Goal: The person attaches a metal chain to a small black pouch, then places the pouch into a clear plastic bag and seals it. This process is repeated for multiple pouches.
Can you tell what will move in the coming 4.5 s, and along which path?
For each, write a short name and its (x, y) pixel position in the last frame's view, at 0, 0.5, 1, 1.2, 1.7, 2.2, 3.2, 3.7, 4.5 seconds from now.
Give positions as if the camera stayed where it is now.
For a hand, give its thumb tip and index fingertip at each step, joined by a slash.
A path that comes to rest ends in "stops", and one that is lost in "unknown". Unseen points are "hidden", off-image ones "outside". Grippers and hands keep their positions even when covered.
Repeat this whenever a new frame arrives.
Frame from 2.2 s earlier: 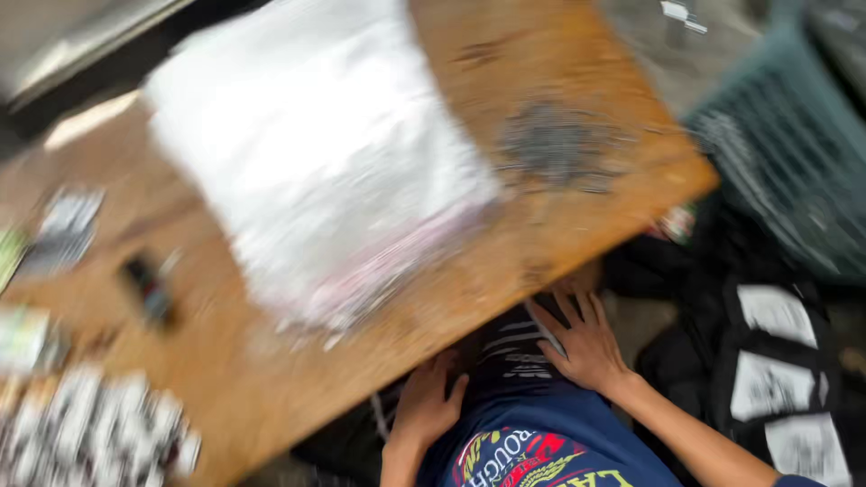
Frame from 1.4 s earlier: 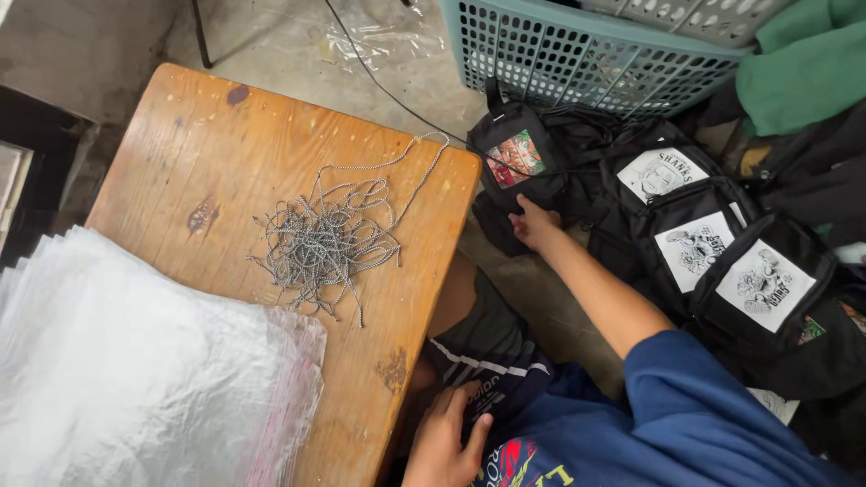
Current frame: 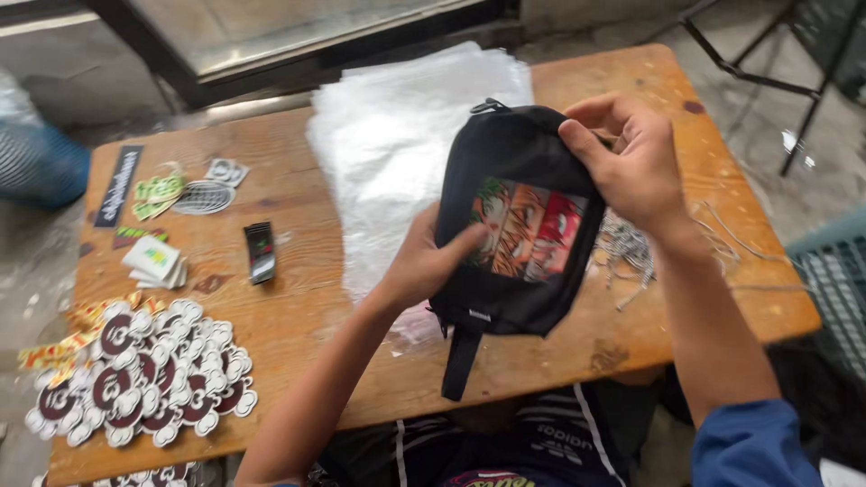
black pouch with anime print: (521, 223) (471, 209) (407, 167) (410, 169) (429, 172) (469, 208) (456, 187) stops
left hand: (484, 227)/(484, 215) (426, 206)/(432, 186) (376, 187)/(379, 178) (370, 183)/(380, 173) (379, 178)/(401, 172) (404, 190)/(437, 212) (434, 214)/(439, 199) (511, 316)/(515, 304) (332, 445)/(347, 434)
right hand: (562, 124)/(570, 116) (517, 126)/(524, 121) (478, 204)/(497, 207) (484, 202)/(485, 217) (480, 199)/(510, 207) (505, 171)/(511, 173) (616, 158)/(620, 162) (600, 177)/(604, 192) (356, 190)/(358, 179)

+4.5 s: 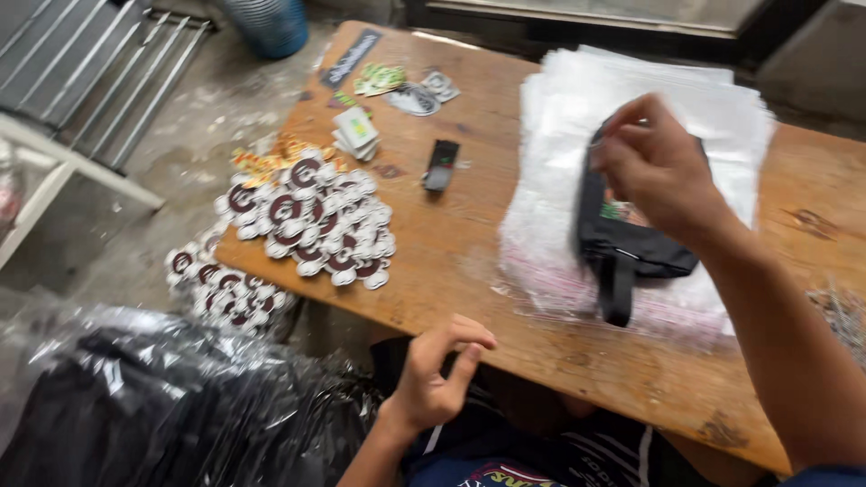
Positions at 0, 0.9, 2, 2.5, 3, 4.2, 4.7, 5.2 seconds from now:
metal ball chain: hidden hidden hidden (687, 213) (681, 221) (697, 231) (722, 220) (663, 288)
skull and crossbones tag: hidden (346, 261) (667, 200) (664, 215) (671, 221) (680, 229) (681, 232) (673, 256)
left hand: (477, 347)/(490, 347) (444, 380)/(453, 385) (675, 191)/(661, 188) (669, 220)/(650, 226) (674, 226)/(653, 232) (669, 231)/(651, 237) (674, 237)/(654, 238) (620, 280)/(645, 241)
right hand: (599, 148)/(611, 139) (348, 252)/(386, 248) (737, 198)/(729, 179) (689, 223)/(680, 228) (685, 226)/(674, 234) (714, 213)/(703, 210) (757, 202)/(744, 200) (681, 301)/(681, 304)

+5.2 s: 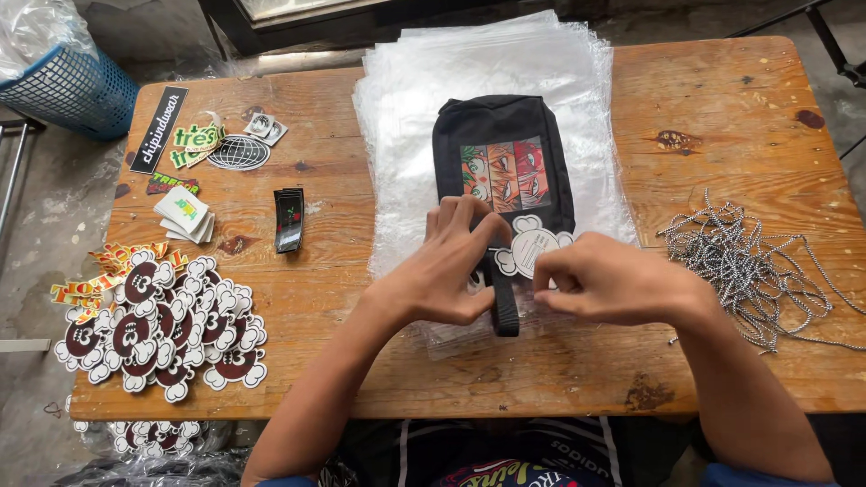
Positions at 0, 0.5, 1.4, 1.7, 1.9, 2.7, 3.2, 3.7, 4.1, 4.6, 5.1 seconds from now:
metal ball chain: (533, 287) (532, 288) (509, 255) (519, 250) (531, 235) (514, 230) (505, 229) (500, 236) stops
skull and crossbones tag: (532, 249) (567, 335) (539, 315) (539, 288) (530, 280) stops
left hand: (489, 294)/(500, 243) (495, 280)/(477, 271) (478, 262)/(477, 269) (474, 242)/(469, 250) (484, 230)/(481, 241) (498, 228)/(502, 221) (503, 228)/(503, 220) (501, 230)/(493, 222) (499, 230)/(497, 219) (500, 232)/(508, 230) (497, 232)/(497, 241)
right hand: (553, 296)/(555, 298) (546, 289)/(547, 294) (523, 251)/(519, 250) (542, 226)/(534, 224) (549, 230)/(524, 224) (531, 198)/(521, 195) (506, 222)/(502, 211) (505, 233)/(497, 224) (511, 236)/(513, 237) (517, 227)/(507, 233) (509, 232)/(509, 235)

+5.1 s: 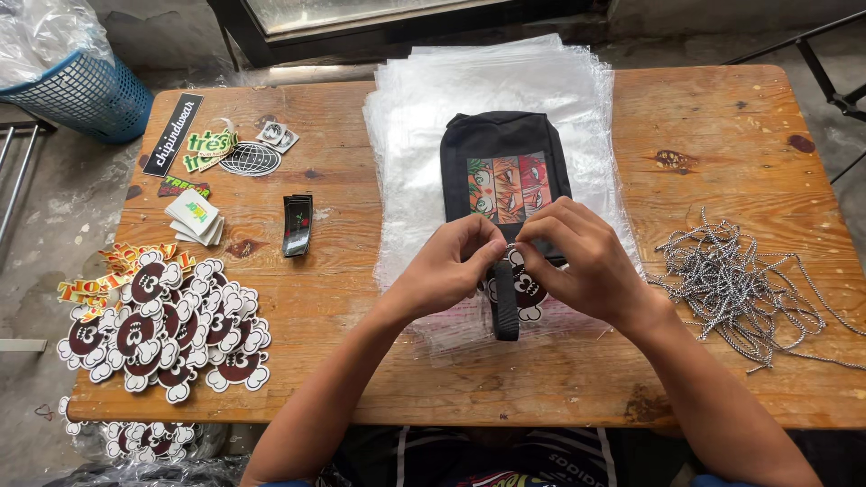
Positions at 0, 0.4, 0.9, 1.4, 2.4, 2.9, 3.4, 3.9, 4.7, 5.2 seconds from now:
left hand: (502, 242)/(502, 250) (511, 245)/(510, 262) (514, 238)/(515, 240) (508, 244)/(507, 243) (507, 249)/(512, 246) (505, 247)/(506, 255) (507, 241)/(506, 247) stops
right hand: (516, 241)/(515, 244) (516, 252)/(525, 256) (524, 237)/(518, 246) (518, 239)/(507, 247) (515, 241)/(519, 249) (511, 248)/(509, 248) (514, 247)/(513, 246) (535, 230)/(529, 233) (520, 234)/(516, 237) (525, 234)/(518, 236)

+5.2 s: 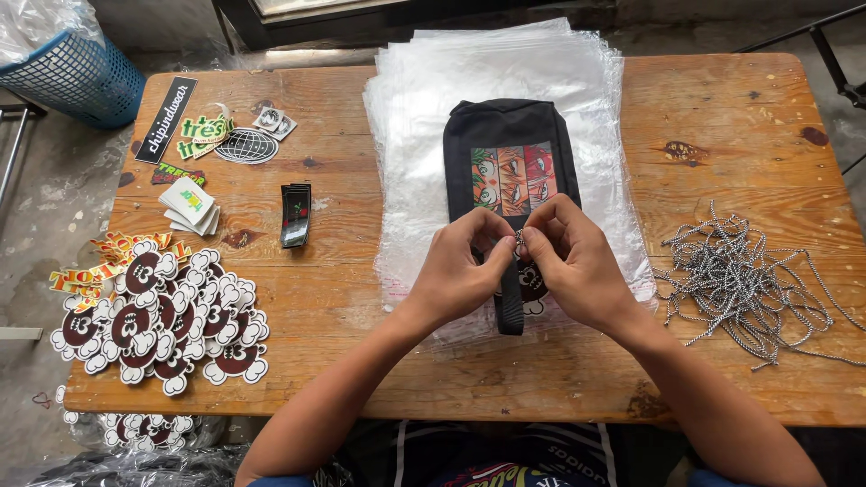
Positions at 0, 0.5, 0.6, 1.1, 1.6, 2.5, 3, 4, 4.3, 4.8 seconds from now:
black pouch with anime print: (511, 180) (511, 180) (511, 180) (511, 180) (511, 180) (503, 194) (510, 193) (647, 333) (661, 359) (618, 376)
metal ball chain: (518, 242) (514, 248) (514, 248) (511, 252) (503, 255) outside stops
skull and crossbones tag: (530, 279) (529, 279) (528, 279) (529, 279) (530, 280) (541, 203) stops
clear plastic bag: hidden hidden hidden hidden hidden hidden hidden (500, 210) (503, 206) (552, 225)
left hand: (511, 240)/(513, 237) (507, 242)/(509, 239) (501, 238)/(507, 237) (499, 246)/(504, 242) (493, 252)/(499, 245) (456, 214)/(445, 209) (478, 204)/(446, 200) (491, 314)/(487, 290) (486, 289)/(481, 292) (528, 285)/(523, 282)
right hand: (529, 228)/(522, 231) (523, 234)/(522, 238) (523, 234)/(520, 236) (533, 234)/(522, 238) (539, 240)/(531, 248) (514, 177)/(503, 162) (548, 238)/(576, 225) (703, 397)/(706, 362) (724, 432)/(723, 382) (687, 421)/(682, 386)

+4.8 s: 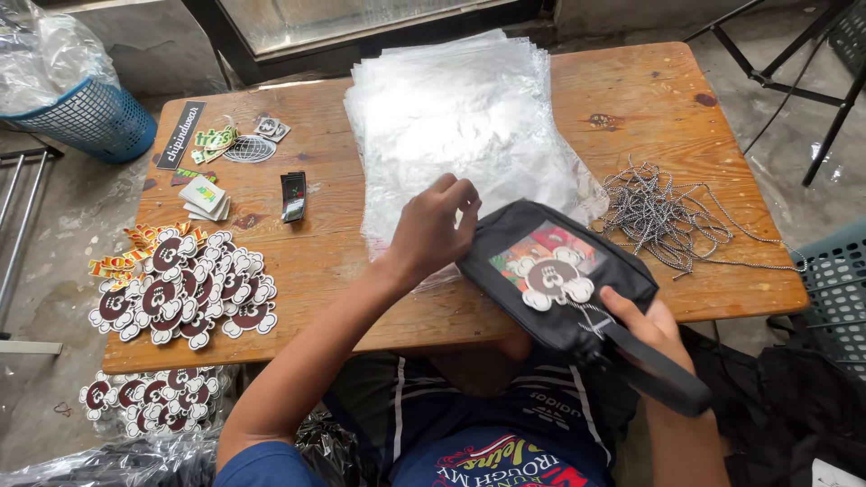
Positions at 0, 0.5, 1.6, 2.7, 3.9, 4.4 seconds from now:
black pouch with anime print: (556, 277) (502, 195) (496, 149) (485, 154) stops
clear plastic bag: (487, 160) (477, 174) (483, 155) (477, 177) stops
left hand: (475, 207)/(470, 205) (493, 227)/(494, 226) (421, 267)/(427, 250) (453, 220)/(423, 176) (319, 281)/(312, 267) (451, 297)/(432, 246)
right hand: (601, 289)/(601, 273) (536, 222)/(537, 214) (517, 197)/(529, 190) (477, 207)/(495, 152) (291, 216)/(287, 220) (449, 159)/(444, 156)

